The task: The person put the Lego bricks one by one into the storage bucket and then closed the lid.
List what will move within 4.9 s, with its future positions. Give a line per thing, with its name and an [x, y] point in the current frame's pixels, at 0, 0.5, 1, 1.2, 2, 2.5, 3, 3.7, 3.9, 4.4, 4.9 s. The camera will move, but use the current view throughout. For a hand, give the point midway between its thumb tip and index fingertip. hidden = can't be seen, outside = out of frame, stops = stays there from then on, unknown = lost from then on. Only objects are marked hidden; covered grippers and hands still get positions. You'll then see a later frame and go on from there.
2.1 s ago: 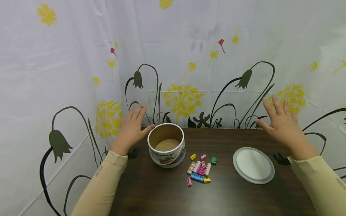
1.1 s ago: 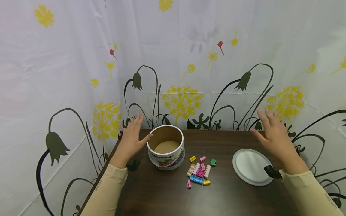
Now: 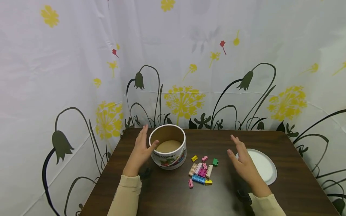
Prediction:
green Lego brick: [216, 162] [216, 162] [216, 162] [216, 162] [215, 162] [216, 162] [211, 154] [187, 124] [180, 116] [164, 124] [165, 124]
left hand: [146, 132] [146, 135] [149, 138] stops
right hand: [221, 142] [209, 156] [209, 158] [209, 159] [208, 162] [209, 161] [205, 152] [183, 122] [174, 116] [159, 123] [160, 121]

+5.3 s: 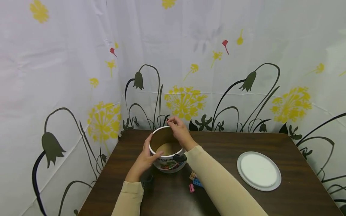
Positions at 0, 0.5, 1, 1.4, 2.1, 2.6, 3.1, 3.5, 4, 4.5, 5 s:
small pink Lego brick: [206, 162] [206, 162] [206, 162] [206, 162] [206, 162] [206, 162] [206, 162] [207, 162] [209, 157] [210, 158] [214, 157]
right hand: [162, 122] [161, 130] [161, 143] [168, 151] [202, 151] [199, 157] [199, 160] [198, 161] [201, 157] [202, 154] [207, 151]

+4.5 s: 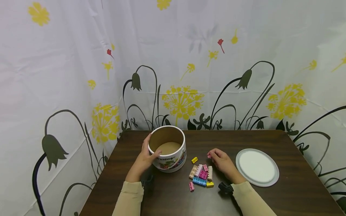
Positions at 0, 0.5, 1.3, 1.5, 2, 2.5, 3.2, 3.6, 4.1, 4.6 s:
small pink Lego brick: [209, 156] [213, 155] [181, 121] [170, 123] [167, 127] [168, 129] hidden hidden hidden hidden
right hand: [201, 153] [206, 150] [176, 119] [166, 119] [162, 123] [162, 124] [164, 121] [162, 124] [161, 133] [171, 147]

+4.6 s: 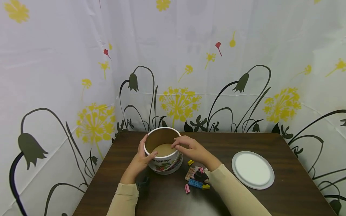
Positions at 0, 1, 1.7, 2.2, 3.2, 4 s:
small yellow Lego brick: [190, 162] [190, 162] [191, 163] [189, 167] [193, 161] [196, 156]
right hand: [168, 147] [187, 154] [184, 163] [183, 164] [184, 160] [189, 150]

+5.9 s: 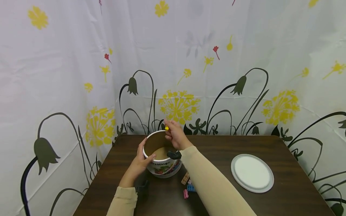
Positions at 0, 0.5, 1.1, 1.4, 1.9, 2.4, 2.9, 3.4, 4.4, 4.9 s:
long cream Lego brick: [205, 180] [205, 180] [205, 180] [205, 180] [205, 180] [205, 180] [205, 180] [205, 180] [205, 174] [206, 173]
right hand: [160, 123] [159, 124] [156, 124] [156, 125] [159, 123] [164, 128] [169, 140] [196, 153] [194, 171] [196, 173]

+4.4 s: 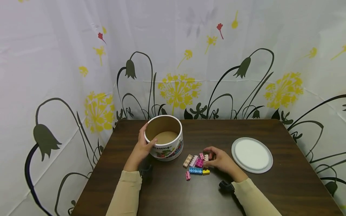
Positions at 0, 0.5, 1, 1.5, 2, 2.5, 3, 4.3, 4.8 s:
long cream Lego brick: [207, 159] [208, 158] [211, 152] [210, 154] [211, 152] [190, 133] [163, 115] hidden hidden
right hand: [196, 156] [197, 157] [201, 150] [206, 147] [207, 144] [185, 123] [160, 108] [160, 108] [167, 107]

